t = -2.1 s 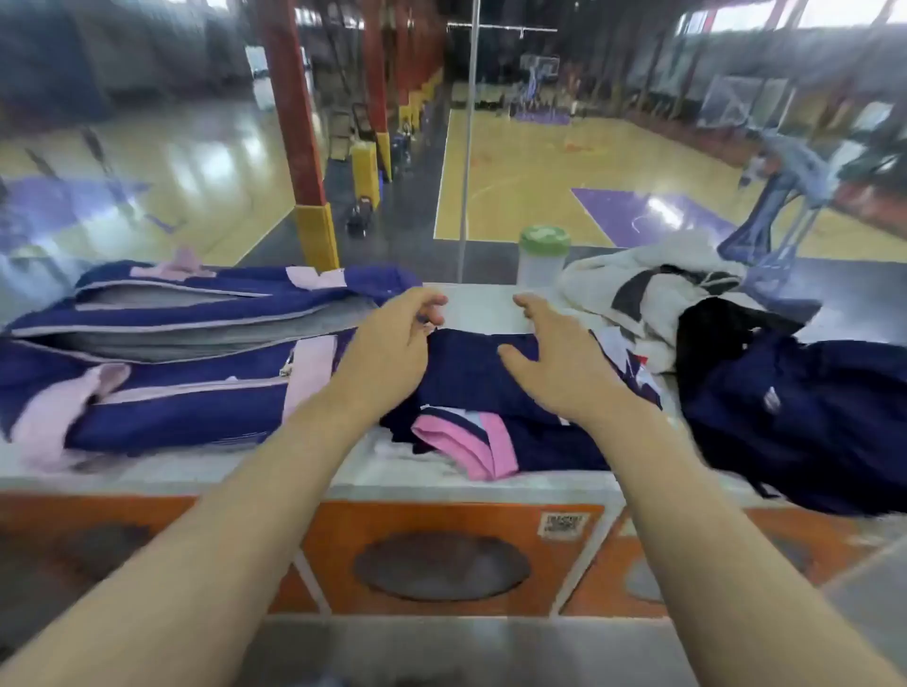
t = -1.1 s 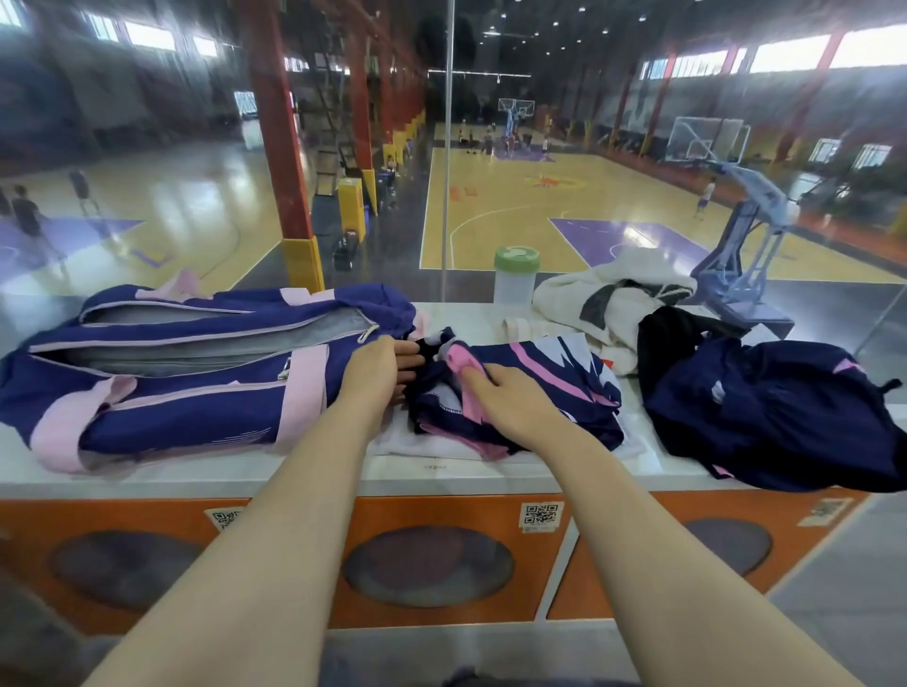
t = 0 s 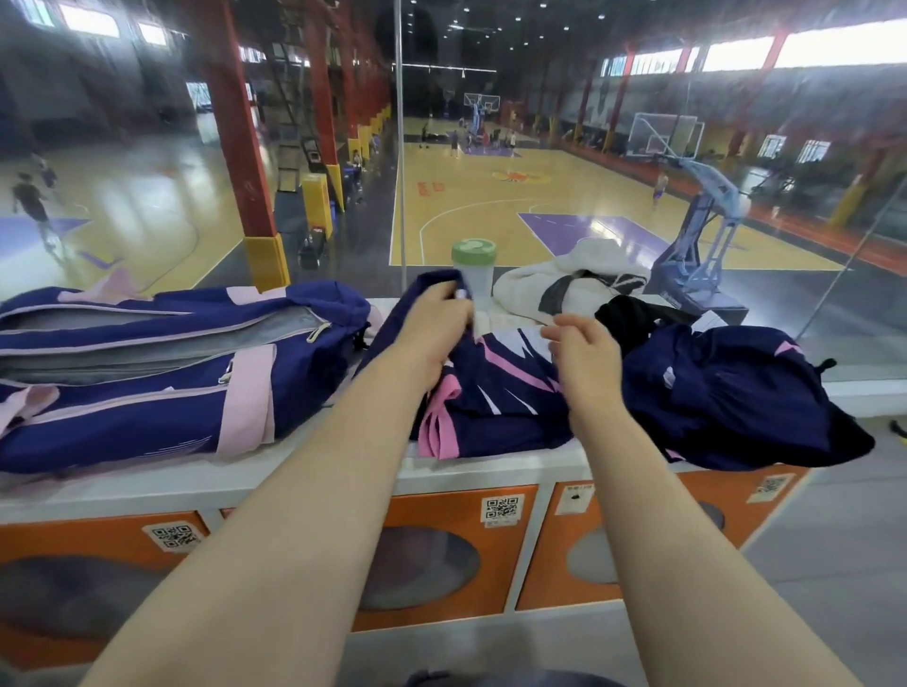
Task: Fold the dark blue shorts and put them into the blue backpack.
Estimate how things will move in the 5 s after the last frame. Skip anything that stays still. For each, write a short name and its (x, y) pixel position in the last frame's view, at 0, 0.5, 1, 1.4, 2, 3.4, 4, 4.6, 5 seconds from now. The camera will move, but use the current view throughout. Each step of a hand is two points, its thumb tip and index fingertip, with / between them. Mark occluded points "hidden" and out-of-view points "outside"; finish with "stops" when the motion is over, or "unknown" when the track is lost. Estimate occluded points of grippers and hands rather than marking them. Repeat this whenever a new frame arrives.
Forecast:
navy shorts with pink trim: (482, 375) (502, 390) (487, 367) (520, 363) (511, 377) (309, 336) (334, 342) (272, 387) (285, 401)
blue bag with pink straps: (163, 375) (163, 375) (163, 375) (163, 375) (163, 375) (96, 383) (151, 371) (147, 381) (139, 380)
left hand: (467, 312)/(481, 288) (501, 332)/(532, 329) (438, 327)/(439, 332) (545, 376)/(550, 399) (500, 354)/(481, 366) (196, 300)/(205, 316) (189, 340)/(190, 263) (158, 343)/(206, 282) (154, 275)/(175, 267)
right hand: (561, 333)/(548, 317) (539, 354)/(541, 326) (520, 322)/(520, 327) (561, 307)/(549, 317) (538, 366)/(540, 340) (335, 299)/(339, 281) (345, 304)/(339, 293) (287, 341)/(276, 330) (292, 338)/(290, 318)

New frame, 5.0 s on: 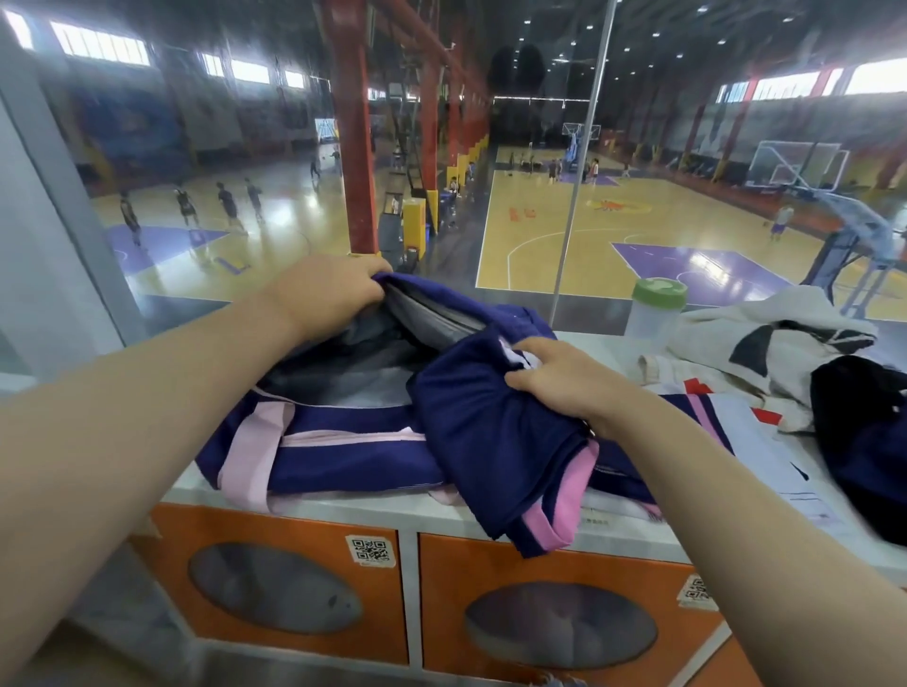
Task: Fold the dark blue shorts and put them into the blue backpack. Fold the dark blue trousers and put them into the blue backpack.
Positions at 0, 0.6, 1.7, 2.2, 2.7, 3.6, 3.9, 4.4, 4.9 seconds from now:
navy shorts with pink trim: (499, 436) (409, 387) (466, 390) hidden hidden hidden hidden hidden hidden
navy trousers with pink and white stripes: (694, 439) (694, 439) (694, 439) (694, 439) (694, 439) (723, 474) (697, 458) (713, 461) (744, 477)
blue bag with pink straps: (361, 397) (371, 389) (374, 388) (390, 371) (395, 373) (384, 382) stops
left hand: (381, 299)/(392, 292) (363, 292)/(391, 260) (440, 391)/(436, 372) (491, 374)/(487, 335) (517, 355)/(501, 338) (621, 445)/(628, 402) (547, 418)/(531, 408) (601, 428)/(566, 424) (634, 486)/(667, 452)
right hand: (511, 374)/(500, 351) (447, 367)/(451, 365) (511, 387)/(520, 390) (504, 331)/(467, 256) (506, 335)/(473, 265) (633, 426)/(617, 405) (624, 446)/(620, 421) (635, 450)/(633, 424) (661, 386)/(652, 404)

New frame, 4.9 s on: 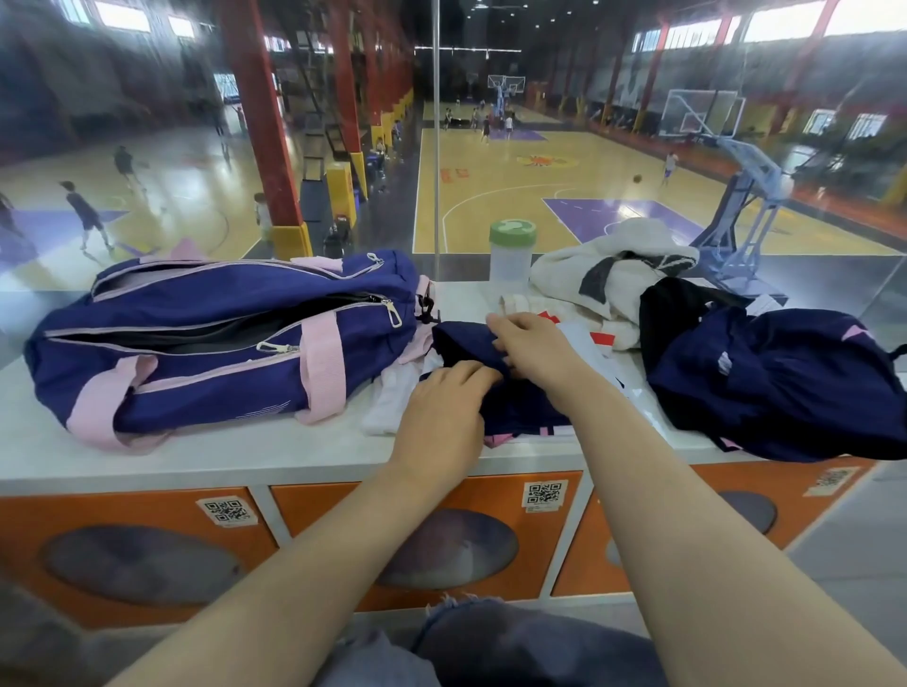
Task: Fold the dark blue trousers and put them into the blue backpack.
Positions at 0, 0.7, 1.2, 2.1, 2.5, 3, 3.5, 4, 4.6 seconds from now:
navy trousers with pink and white stripes: (517, 385) (502, 369) (521, 356) (563, 371) (560, 362) (454, 357) (271, 412) (257, 399) (215, 350)
blue bag with pink straps: (230, 344) (230, 344) (230, 344) (230, 344) (230, 344) (230, 344) (230, 344) (227, 339) (239, 320)
left hand: (467, 412)/(497, 378) (459, 366)/(420, 344) (472, 327)/(469, 291) (522, 339)/(495, 343) (541, 344)/(530, 329) (430, 336)/(435, 307) (248, 396)/(262, 352) (220, 345)/(232, 337) (200, 241)/(232, 202)
right hand: (489, 318)/(492, 337) (486, 291)/(454, 301) (521, 288)/(509, 276) (553, 336)/(555, 334) (554, 341)/(562, 313) (474, 307)/(471, 284) (304, 339)/(287, 329) (289, 350)/(258, 327) (223, 312)/(204, 292)

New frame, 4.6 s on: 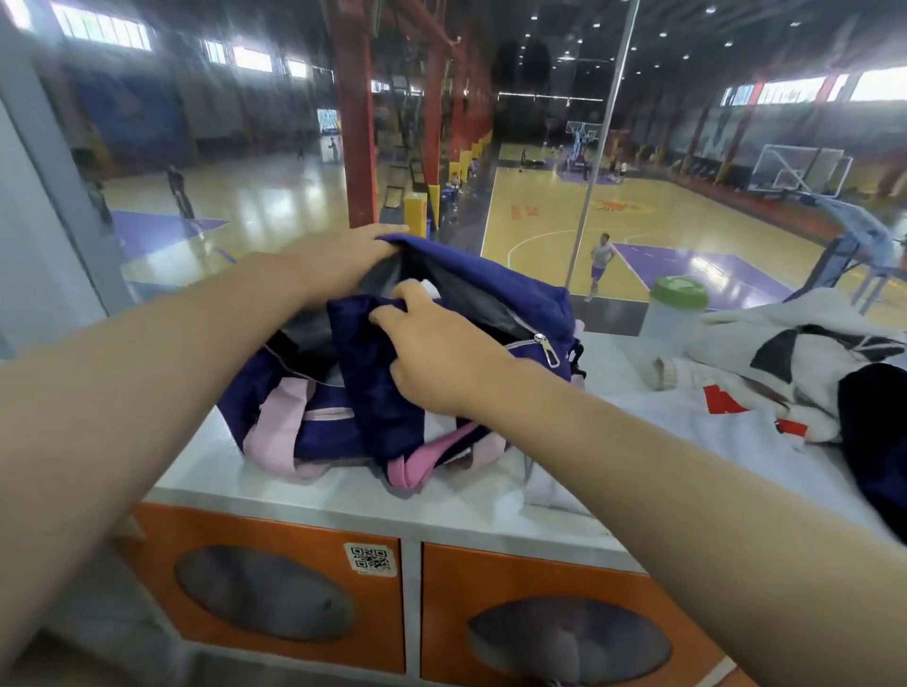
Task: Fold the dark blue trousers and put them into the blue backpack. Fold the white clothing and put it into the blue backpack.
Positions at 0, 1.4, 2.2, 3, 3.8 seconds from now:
navy trousers with pink and white stripes: (397, 390) (392, 354) stops
white clothing with red marks: (701, 446) (701, 446) (698, 463) (662, 471) (684, 453)
blue bag with pink straps: (397, 354) (398, 373) (380, 372) stops
left hand: (374, 272)/(408, 237) (362, 326)/(391, 312) (589, 455)/(533, 444) (630, 392)/(634, 376) (823, 564)/(844, 543)
right hand: (409, 351)/(389, 327) (459, 367)/(460, 349) (635, 468)/(625, 437) (667, 428)/(642, 407) (747, 447)/(759, 429)

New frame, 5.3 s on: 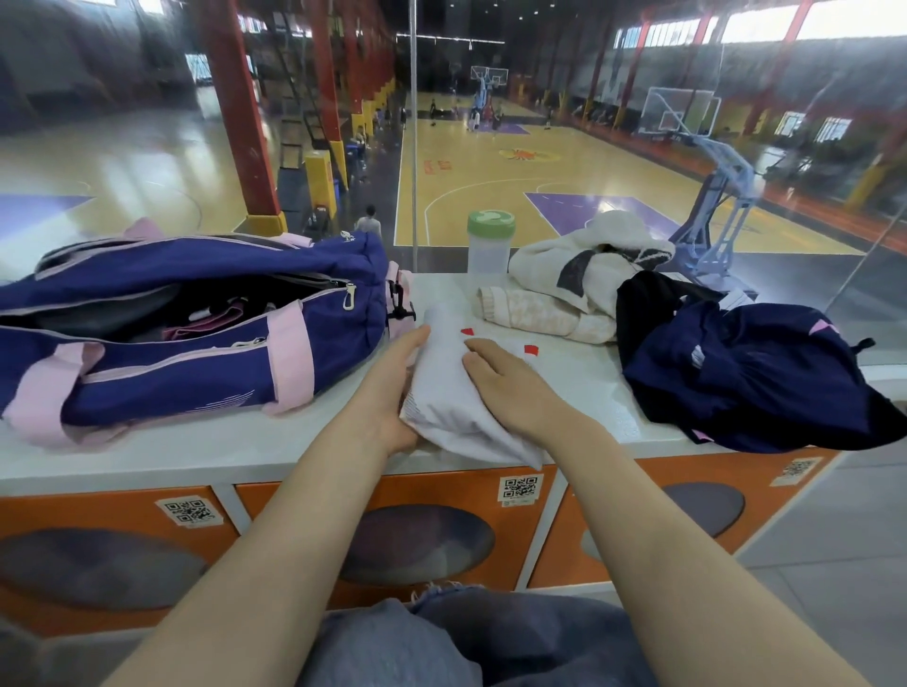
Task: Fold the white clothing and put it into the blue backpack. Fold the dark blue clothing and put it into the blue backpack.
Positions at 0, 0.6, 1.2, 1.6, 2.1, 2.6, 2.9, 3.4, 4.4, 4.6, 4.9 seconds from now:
white clothing with red marks: (461, 390) (403, 416) (267, 399) (195, 371) (172, 368) (154, 331) (107, 320) (137, 297) (110, 318) stops
blue bag with pink straps: (184, 334) (184, 334) (184, 334) (224, 324) (230, 314) (225, 315) (226, 323) (229, 319) (177, 327) stops
left hand: (447, 330)/(471, 353) (379, 385)/(400, 352) (108, 362)/(121, 332) (68, 320)/(79, 302) (42, 278)/(56, 233) (25, 269)/(58, 217) (21, 280)/(54, 224) (14, 281)/(47, 221) (184, 369)/(201, 297) (341, 357)/(345, 293) (516, 396)/(516, 334)
right hand: (470, 348)/(457, 339) (410, 378)/(409, 275) (276, 342)/(260, 325) (167, 319)/(148, 301) (124, 320)/(119, 314) (94, 289)/(106, 277) (98, 331)/(85, 307) (71, 354)/(75, 311) (241, 370)/(257, 329) (362, 363)/(378, 325) (570, 376)/(587, 330)

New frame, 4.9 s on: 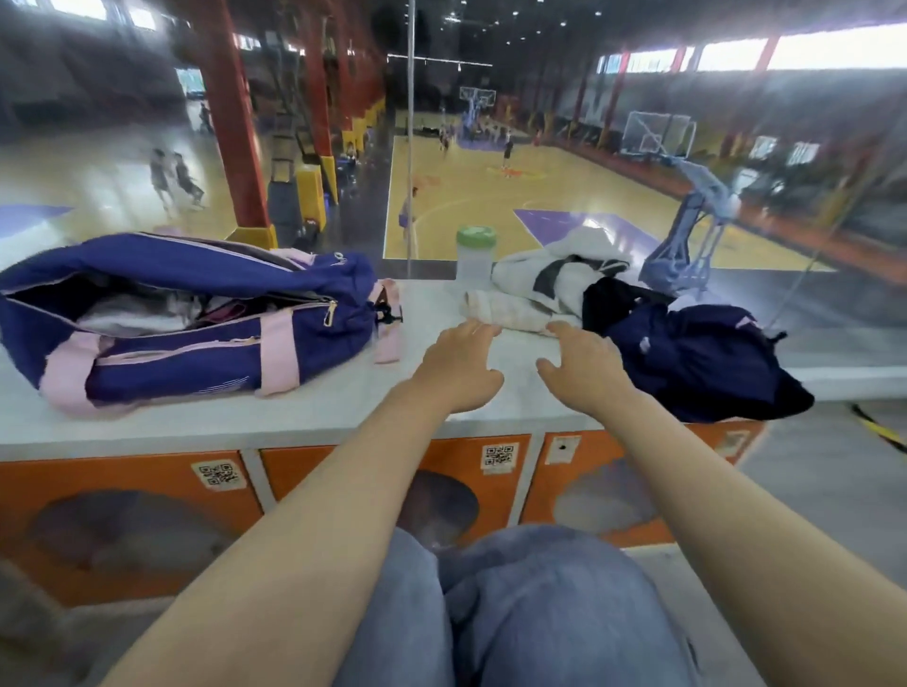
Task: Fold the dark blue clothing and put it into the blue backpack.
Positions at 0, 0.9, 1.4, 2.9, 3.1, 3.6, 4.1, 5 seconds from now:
dark blue clothing with pink accents: (701, 361) (603, 360) (552, 357) (529, 354) (530, 367) (505, 350) (480, 370) (474, 379)
black garment: (612, 303) (676, 412) (618, 406) (583, 404) stops
left hand: (495, 372)/(495, 324) (477, 378)/(471, 345) (474, 358)/(486, 343) (494, 347)/(507, 354) (510, 392)/(526, 391) (457, 357)/(467, 352) (447, 356)/(458, 331) (505, 343)/(496, 332)
right hand: (539, 358)/(554, 322) (536, 373)/(534, 342) (484, 364)/(478, 351) (606, 361)/(584, 329) (633, 350)/(611, 335) (594, 283)/(585, 283) (505, 316)/(514, 298) (518, 324)/(524, 320)

